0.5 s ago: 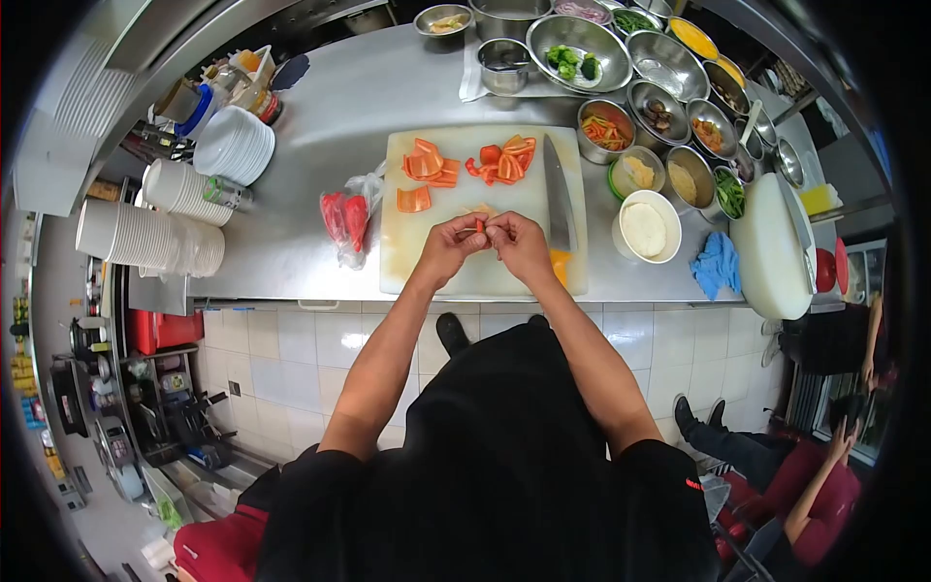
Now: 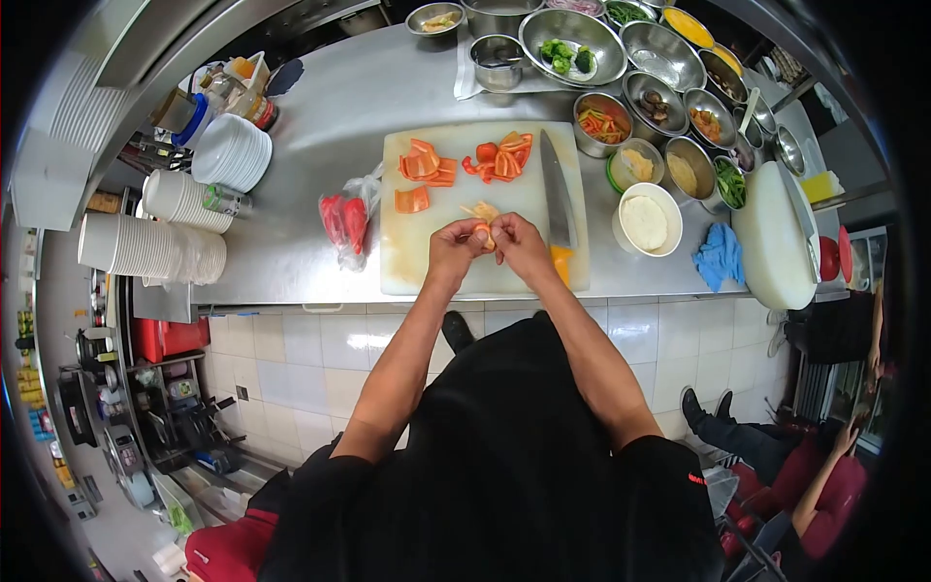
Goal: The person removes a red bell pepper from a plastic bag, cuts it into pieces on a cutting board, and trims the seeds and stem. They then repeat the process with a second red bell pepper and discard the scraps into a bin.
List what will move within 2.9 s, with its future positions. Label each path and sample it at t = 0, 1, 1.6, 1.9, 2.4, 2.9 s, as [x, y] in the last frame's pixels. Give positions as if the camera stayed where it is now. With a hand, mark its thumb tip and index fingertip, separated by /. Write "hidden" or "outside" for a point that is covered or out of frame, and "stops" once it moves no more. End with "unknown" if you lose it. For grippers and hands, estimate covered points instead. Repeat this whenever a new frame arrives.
knife with yellow handle: [559, 212] [559, 212] [559, 212] [559, 212] [563, 203] [576, 233]
green pepper stem: [486, 233] [505, 227] [506, 234] [535, 221] [518, 236] [518, 235]
pale pepper core scraps: [482, 211] [482, 211] [482, 211] [482, 211] [482, 211] [495, 224]
small red pepper piece: [482, 233] [474, 230] [494, 236] [489, 163] hidden hidden
left hand: [483, 228]/[483, 220] [474, 230]/[470, 216] [495, 228]/[500, 226] [499, 156]/[500, 151] [454, 233]/[446, 216] [515, 236]/[482, 181]
right hand: [492, 226]/[493, 228] [515, 219]/[515, 221] [514, 227]/[518, 230] [537, 217]/[539, 217] [547, 257]/[562, 241] [588, 303]/[592, 265]

